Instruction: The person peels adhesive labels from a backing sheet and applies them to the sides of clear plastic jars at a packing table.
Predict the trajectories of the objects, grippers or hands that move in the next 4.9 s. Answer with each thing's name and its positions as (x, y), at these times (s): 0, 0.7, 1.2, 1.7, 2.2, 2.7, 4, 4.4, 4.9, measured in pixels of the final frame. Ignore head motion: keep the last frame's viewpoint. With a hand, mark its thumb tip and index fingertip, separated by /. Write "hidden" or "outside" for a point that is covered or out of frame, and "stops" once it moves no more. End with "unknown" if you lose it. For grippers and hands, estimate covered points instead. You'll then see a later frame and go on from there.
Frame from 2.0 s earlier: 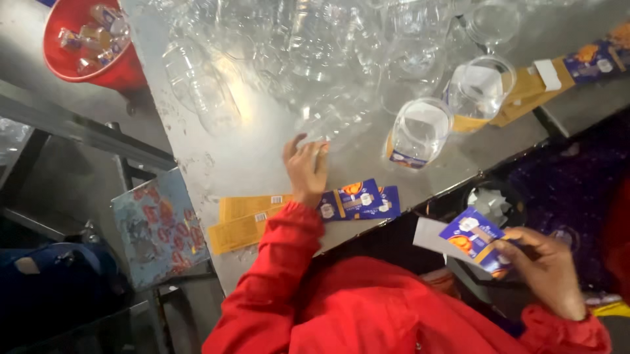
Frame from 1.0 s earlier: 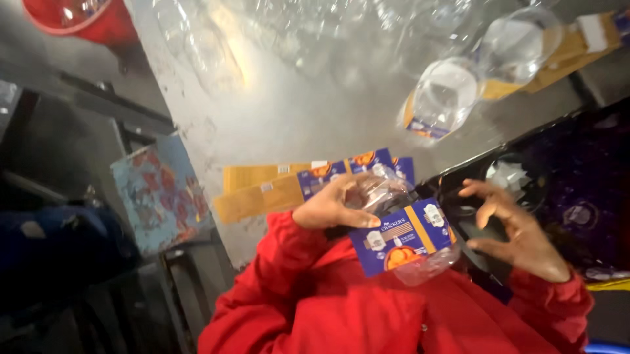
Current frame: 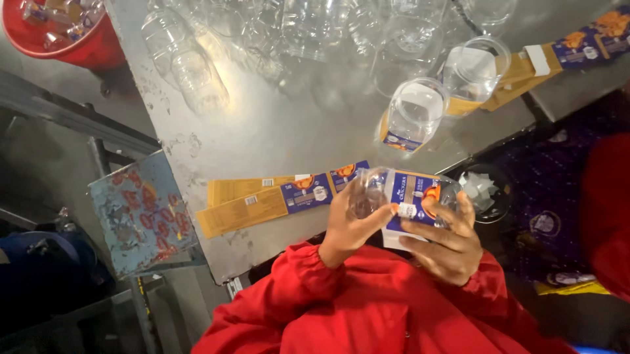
clear plastic jar: (408, 202) (389, 206) (450, 138) (441, 131) (479, 179) outside hidden hidden hidden
purple and yellow label: (413, 204) (417, 206) (451, 144) (436, 145) (457, 176) outside hidden hidden hidden
labelled clear plastic jar: (413, 115) (413, 115) (413, 115) (413, 115) (483, 73) outside hidden hidden hidden
labelled clear plastic jar: (472, 75) (472, 75) (472, 75) (472, 48) (538, 85) hidden hidden hidden hidden
purple and yellow label: hidden hidden hidden hidden hidden (339, 176) (379, 127) (384, 175) (378, 181)
left hand: (392, 209)/(384, 172) (404, 232)/(400, 189) (462, 158)/(476, 140) (372, 176)/(375, 160) (365, 173)/(366, 151) (360, 193)/(357, 155) (362, 193)/(357, 165) (359, 204)/(364, 197) (357, 199)/(366, 191)
right hand: (406, 247)/(401, 239) (423, 190)/(446, 154) (517, 148)/(555, 109) (439, 109)/(420, 60) (505, 162)/(495, 145) outside (447, 175)/(451, 173) (371, 206)/(374, 185) (393, 191)/(392, 183)

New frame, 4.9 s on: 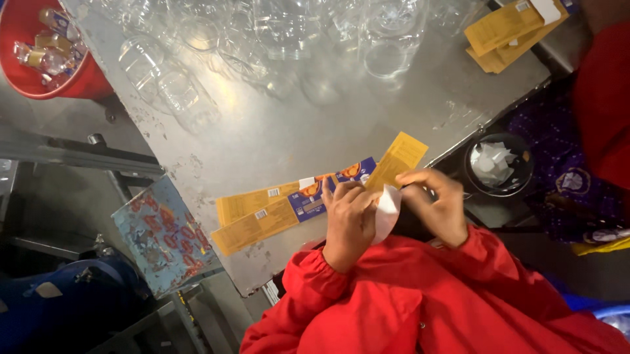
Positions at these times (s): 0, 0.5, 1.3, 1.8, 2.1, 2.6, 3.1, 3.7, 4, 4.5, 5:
purple and yellow label: (391, 182) (390, 179) (366, 181) (380, 188) (363, 171) (374, 218) (383, 219) (373, 211) (380, 216) (339, 183) (292, 185)
left hand: (373, 205)/(380, 195) (379, 198)/(378, 192) (346, 185)/(344, 182) (368, 213)/(366, 213) (307, 185)/(307, 178) (367, 206)/(370, 200) (376, 210)/(376, 204) (366, 206)/(372, 196) (382, 208)/(377, 205) (325, 175)/(326, 167) (275, 162)/(277, 156)
right hand: (407, 189)/(405, 181) (407, 172)/(401, 175) (382, 220)/(375, 209) (386, 225)/(395, 217) (421, 184)/(421, 181) (379, 209)/(379, 200) (388, 201)/(386, 199) (419, 178)/(410, 181) (386, 207)/(384, 197) (483, 143)/(487, 154) (499, 110)/(511, 101)

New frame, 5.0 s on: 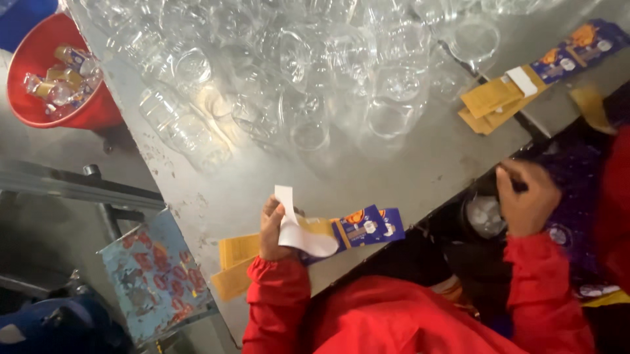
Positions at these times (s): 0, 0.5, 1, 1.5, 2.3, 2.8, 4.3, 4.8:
purple and yellow label: (298, 228) (305, 223) (310, 223) (399, 246) (525, 234) (486, 279) (428, 250) (435, 250)
clear plastic jar: (396, 98) (396, 98) (396, 98) (396, 98) (354, 222) (384, 275) (422, 243) (416, 246)
clear plastic jar: (465, 54) (451, 53) (410, 106) (409, 133) stops
left hand: (283, 204)/(285, 199) (288, 203)/(291, 194) (298, 199)/(300, 191) (394, 238)/(385, 216) (381, 265)/(358, 232) (383, 290)/(377, 259) (409, 269)/(384, 223) (424, 287)/(393, 232)
right hand: (498, 170)/(509, 163) (443, 58)/(457, 39) (427, 108)/(444, 73) (414, 253)/(411, 242) (560, 241)/(549, 244) (501, 259)/(499, 259) (424, 308)/(425, 305) (439, 272)/(455, 243)

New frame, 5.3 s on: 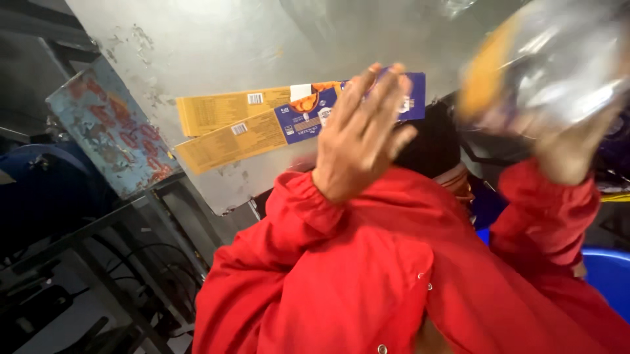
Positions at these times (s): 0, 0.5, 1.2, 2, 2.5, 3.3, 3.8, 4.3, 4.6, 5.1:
purple and yellow label: (512, 79) outside stops
clear plastic jar: (546, 69) outside stops
purple and yellow label: (281, 128) (288, 125) (387, 65) (327, 80) (358, 90) (336, 87) (344, 99) (416, 155) (410, 143) (419, 162)
left hand: (410, 127)/(399, 82) (350, 120)/(346, 124) (412, 169)/(417, 128) (389, 140)/(390, 132) (389, 134)/(393, 127) (395, 141)/(393, 129) (387, 132)/(386, 130) (425, 165)/(433, 142) (354, 132)/(353, 131) (408, 157)/(406, 147)
right hand: (521, 97)/(569, 43) (438, 104)/(473, 81) (437, 162)/(438, 148) (397, 143)/(405, 132) (437, 126)/(436, 112) (396, 138)/(399, 129) (471, 125)/(457, 110) (425, 153)/(421, 152) (453, 141)/(454, 140) (429, 147)/(420, 150)

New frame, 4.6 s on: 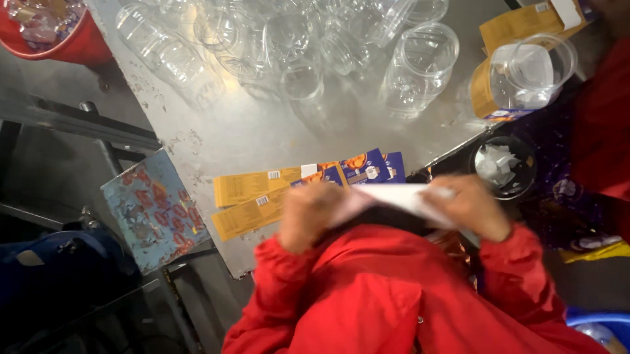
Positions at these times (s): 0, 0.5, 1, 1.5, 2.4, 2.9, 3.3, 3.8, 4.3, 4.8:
purple and yellow label: (386, 200) (393, 213) (381, 214) (367, 192) (454, 181) (480, 173) (485, 178) (399, 245) (410, 218) (410, 189)
clear plastic jar: (307, 94) (307, 94) (307, 94) (307, 94) (298, 52) (331, 111) (330, 125) (392, 227) (412, 205) (409, 173)
left hand: (341, 195)/(341, 194) (387, 212)/(384, 204) (381, 204)/(377, 202) (352, 185)/(349, 178) (321, 56)/(291, 14) (340, 127)/(324, 103) (322, 128)/(303, 108) (379, 233)/(394, 198) (392, 210)/(395, 163) (388, 178)/(373, 141)
right hand: (423, 196)/(425, 195) (404, 202)/(398, 205) (385, 204)/(385, 194) (490, 143)/(491, 153) (464, 169)/(457, 174) (476, 165)/(472, 157) (503, 169)/(504, 159) (405, 222)/(416, 213) (439, 189)/(449, 191) (423, 216)/(420, 204)

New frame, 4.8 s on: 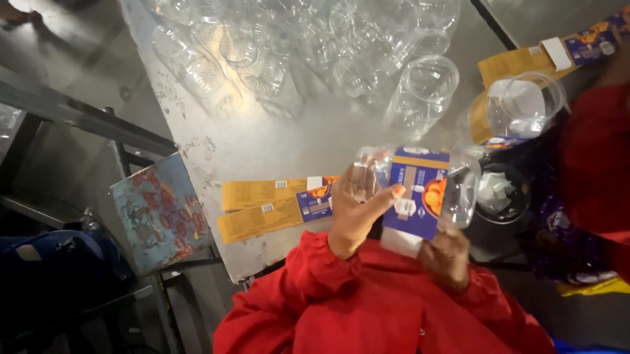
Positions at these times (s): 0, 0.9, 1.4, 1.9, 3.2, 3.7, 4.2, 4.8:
purple and yellow label: (415, 197) (425, 185) (433, 217) (492, 158) (434, 120) stops
clear plastic jar: (415, 187) (417, 189) (412, 213) (514, 152) (453, 108) stops
purple and yellow label: hidden (301, 201) (301, 201) (301, 201) (373, 149) (354, 163) (385, 145) (353, 186)
left hand: (395, 192)/(383, 157) (408, 211)/(392, 167) (418, 243)/(421, 201) (372, 204)/(357, 168) (402, 225)/(394, 187) (375, 215)/(383, 209) (424, 183)/(424, 176) (386, 215)/(381, 207)
right hand: (428, 237)/(426, 225) (430, 210)/(440, 198) (429, 242)/(410, 176) (470, 177)/(566, 151) (470, 197)/(472, 196) (390, 214)/(383, 206) (449, 181)/(443, 173) (454, 183)/(447, 185)

